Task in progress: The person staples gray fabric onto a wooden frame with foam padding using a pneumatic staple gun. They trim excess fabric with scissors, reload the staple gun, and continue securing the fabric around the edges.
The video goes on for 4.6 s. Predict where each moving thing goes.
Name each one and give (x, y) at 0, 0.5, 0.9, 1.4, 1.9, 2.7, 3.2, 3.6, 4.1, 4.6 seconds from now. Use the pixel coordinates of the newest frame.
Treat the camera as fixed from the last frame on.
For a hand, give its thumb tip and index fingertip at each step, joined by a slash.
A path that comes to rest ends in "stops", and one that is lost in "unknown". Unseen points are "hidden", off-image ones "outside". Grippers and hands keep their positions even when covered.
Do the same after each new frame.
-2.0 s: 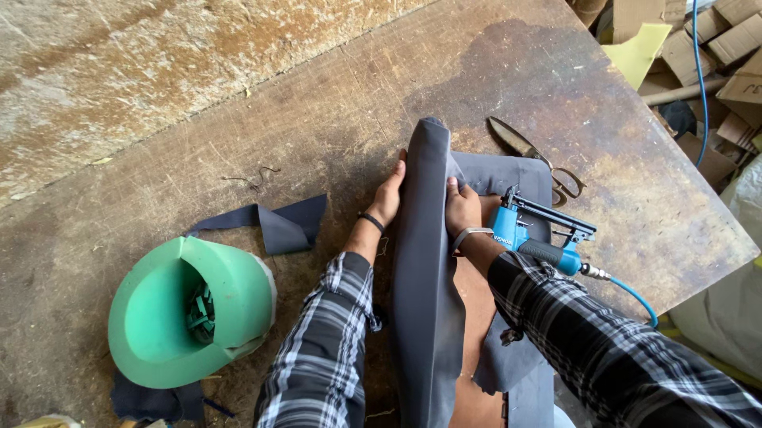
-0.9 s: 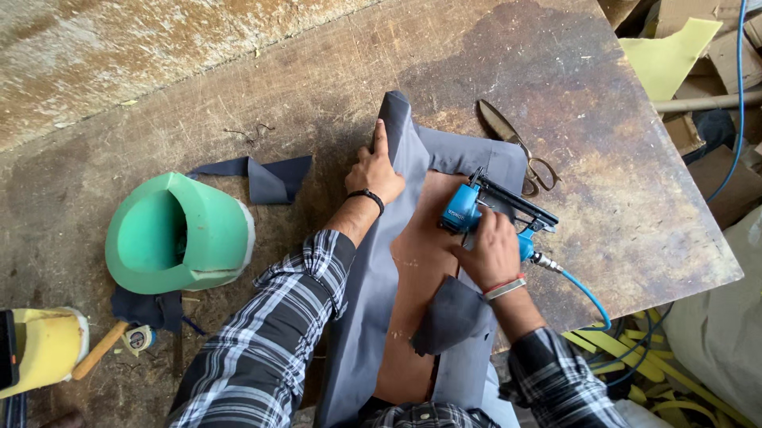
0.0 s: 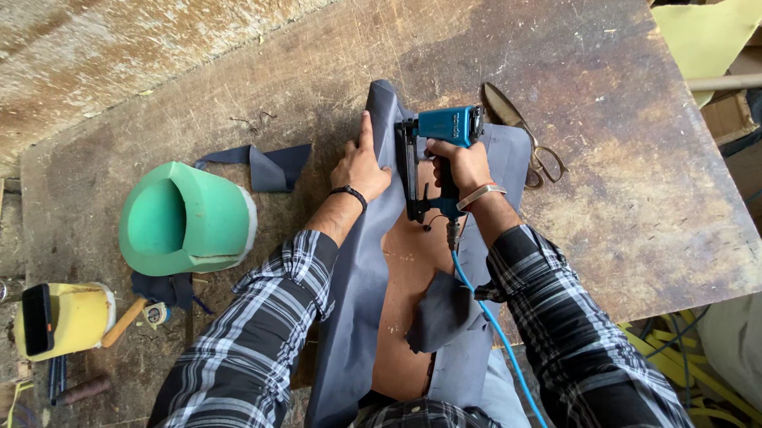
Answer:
wooden frame covered in gray fabric: (411, 262) (412, 264) (410, 264) (420, 272) (425, 275) (425, 272) (413, 267) (407, 265) stops
blue pneumatic staple gun: (438, 149) (435, 166) (434, 186) (477, 187) (480, 198) (480, 198) (480, 198) (474, 186) (449, 195) (425, 209)
left hand: (387, 172)/(361, 110) (387, 175)/(359, 110) (390, 191)/(360, 110) (382, 189)/(364, 148) (349, 215)/(368, 192) (372, 177)/(372, 148) (396, 209)/(363, 158) (390, 209)/(362, 151) (383, 209)/(356, 151) (379, 214)/(353, 154)
right hand: (430, 143)/(433, 153) (423, 164)/(429, 175) (420, 186)/(431, 195) (456, 203)/(462, 165) (423, 176)/(419, 181) (422, 183)/(418, 194) (410, 169)/(402, 175) (436, 203)/(468, 175) (440, 200)/(448, 198) (421, 209)/(422, 213)

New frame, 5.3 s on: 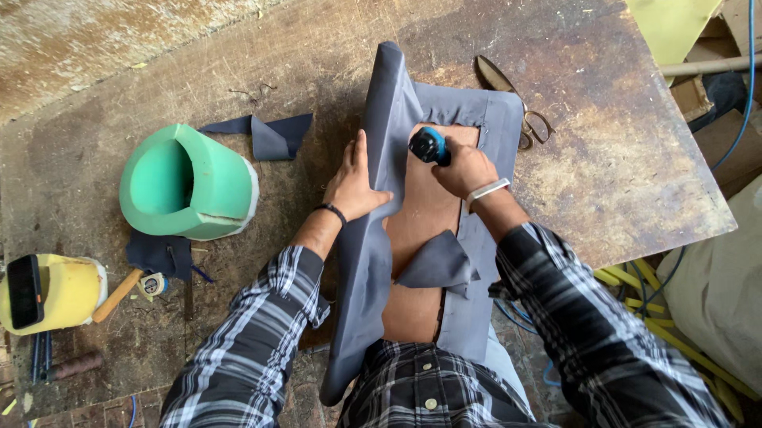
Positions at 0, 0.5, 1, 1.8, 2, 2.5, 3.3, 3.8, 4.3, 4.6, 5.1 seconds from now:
wooden frame covered in gray fabric: (414, 224) (422, 225) (426, 226) (421, 225) (418, 222) (410, 218) (415, 209) (411, 202) (406, 199) (406, 199) (395, 208)
blue pneumatic staple gun: (435, 149) (465, 161) (465, 161) (465, 161) (465, 161) (430, 145) (412, 215) (405, 243) (397, 253) (400, 250) (482, 203)
left hand: (390, 195)/(356, 129) (357, 211)/(357, 183) (388, 193)/(375, 157) (395, 213)/(366, 165) (385, 211)/(363, 159) (371, 204)/(349, 147) (364, 210)/(346, 150) (357, 254)/(332, 196) (354, 272)/(329, 212) (354, 271)/(323, 211) (341, 261)/(318, 233)
right hand: (438, 168)/(447, 138) (407, 187)/(397, 196) (413, 182)/(404, 186) (404, 178)/(394, 185) (390, 177)/(391, 185) (439, 165)/(456, 130) (406, 225)/(402, 223) (401, 257)/(400, 254) (396, 266)/(394, 264) (395, 261)/(393, 257) (478, 211)/(481, 213)

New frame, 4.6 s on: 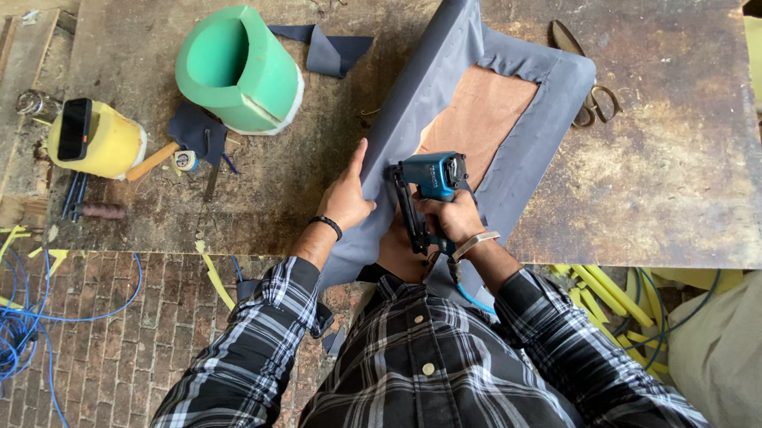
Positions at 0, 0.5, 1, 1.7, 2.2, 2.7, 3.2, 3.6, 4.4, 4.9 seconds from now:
wooden frame covered in gray fabric: (446, 149) (432, 158) (441, 166) (370, 219) (355, 225) (355, 222) (354, 221) (357, 218) (361, 211) (356, 214)
blue pneumatic staple gun: (426, 193) (524, 165) (619, 177) (658, 168) stops
large metal scissors: (586, 69) (586, 69) (586, 69) (585, 62) (576, 99) (605, 303) (561, 350) (498, 313) (437, 275) (412, 260)
left hand: (374, 206)/(362, 136) (364, 193)/(349, 162) (363, 206)/(344, 168) (406, 184)/(399, 132) (467, 207)/(474, 167) (462, 261)/(484, 220) (450, 257)/(449, 258) (454, 258)/(454, 257) (477, 272)/(474, 271) (479, 291)/(471, 291)
right hand: (417, 205)/(416, 202) (517, 177)/(520, 180) (594, 200)/(608, 163) (575, 132)/(594, 108) (551, 128)/(562, 139) (625, 351)/(624, 342) (612, 393)/(630, 382) (520, 335)/(542, 340) (474, 277)/(502, 293) (454, 264)/(485, 278)

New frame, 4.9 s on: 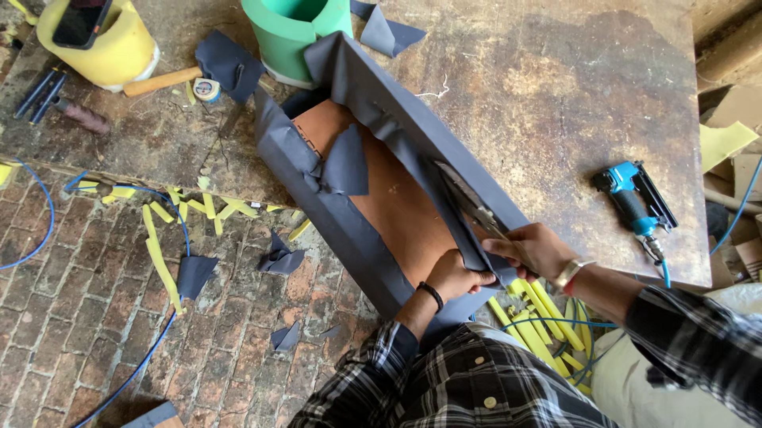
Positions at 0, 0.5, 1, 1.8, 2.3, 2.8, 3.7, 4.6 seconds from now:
wooden frame covered in gray fabric: (387, 190) (391, 193) (405, 187) (421, 184) (407, 196) (413, 199) (417, 191) (415, 181)
large metal scissors: (486, 218) (468, 193) (480, 176) (505, 247) (508, 241) (527, 207) (565, 165) (623, 151)
left hand: (493, 277)/(484, 277) (483, 292)/(467, 290) (460, 292)/(443, 274) (502, 206)/(481, 206) (490, 212)/(473, 218) (488, 212)/(477, 220) (485, 220)/(469, 222) (478, 226)/(467, 223)
right hand: (487, 244)/(507, 263) (463, 207)/(490, 230) (495, 187)/(505, 210) (494, 273)/(480, 290) (491, 263)/(476, 283) (508, 223)/(494, 241) (558, 176)/(533, 191) (596, 163)/(589, 183)

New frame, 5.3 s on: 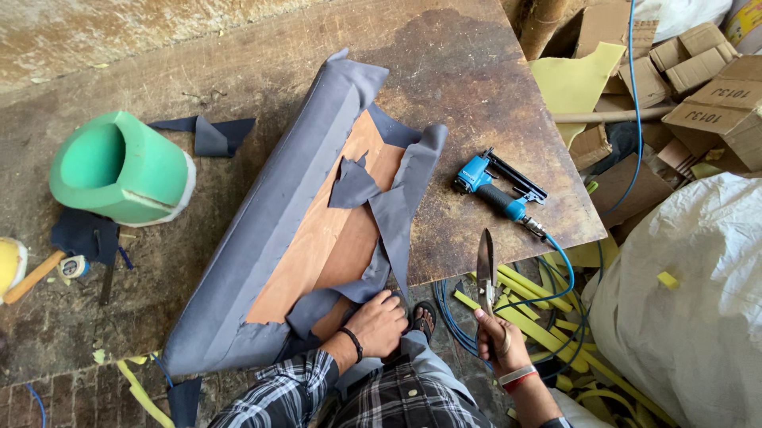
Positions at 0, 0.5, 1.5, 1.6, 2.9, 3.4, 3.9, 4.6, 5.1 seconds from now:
wooden frame covered in gray fabric: (319, 232) (299, 219) (284, 213) (282, 214) (297, 223) (297, 223) (297, 223) (302, 221) (318, 225)
large metal scissors: (486, 291) (461, 288) (437, 229) (436, 219) (423, 199) (421, 230) (420, 229) (370, 153) (391, 152)
dark gray fabric scrap: (352, 184) (352, 184) (352, 184) (352, 184) (352, 184) (352, 184) (352, 184) (168, 160) (205, 171)
left hand: (399, 335)/(397, 327) (386, 290)/(391, 269) (332, 238)/(335, 235) (337, 231)/(340, 229) unknown
right hand: (479, 312)/(487, 331) (452, 314)/(460, 335) (431, 250)/(442, 267) (431, 240)/(442, 255) (415, 223)/(425, 233) (408, 251)/(419, 264) (408, 248)/(418, 262) (328, 171)/(365, 184) (360, 182)/(380, 186)

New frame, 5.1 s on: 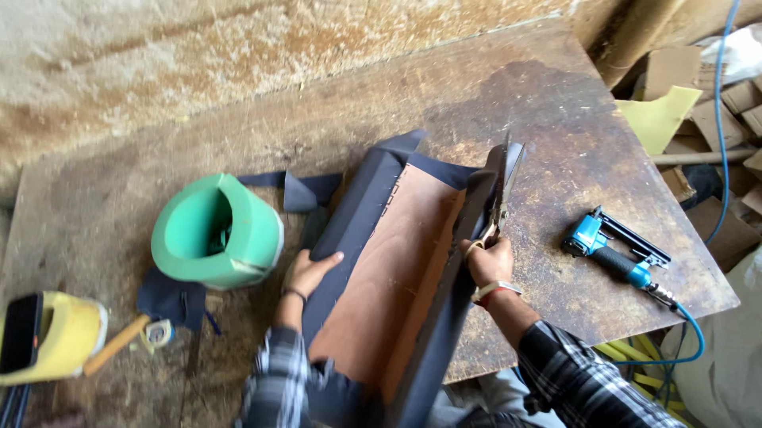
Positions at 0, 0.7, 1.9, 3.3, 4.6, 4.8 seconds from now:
wooden frame covered in gray fabric: (399, 279) (405, 171) (458, 187) (547, 240) (471, 229) (453, 211)
large metal scissors: (498, 212) (607, 28) (534, 282) (687, 262) (564, 281) (536, 264)
left hand: (339, 256)/(318, 260) (318, 300)/(288, 214) (500, 86)/(507, 65) (655, 271)/(670, 233) (625, 243)/(623, 207) (607, 115)/(577, 39)
right hand: (464, 243)/(482, 245) (536, 129)/(539, 71) (569, 361)/(555, 347) (720, 369)/outside (564, 349)/(573, 348) (550, 335)/(536, 330)

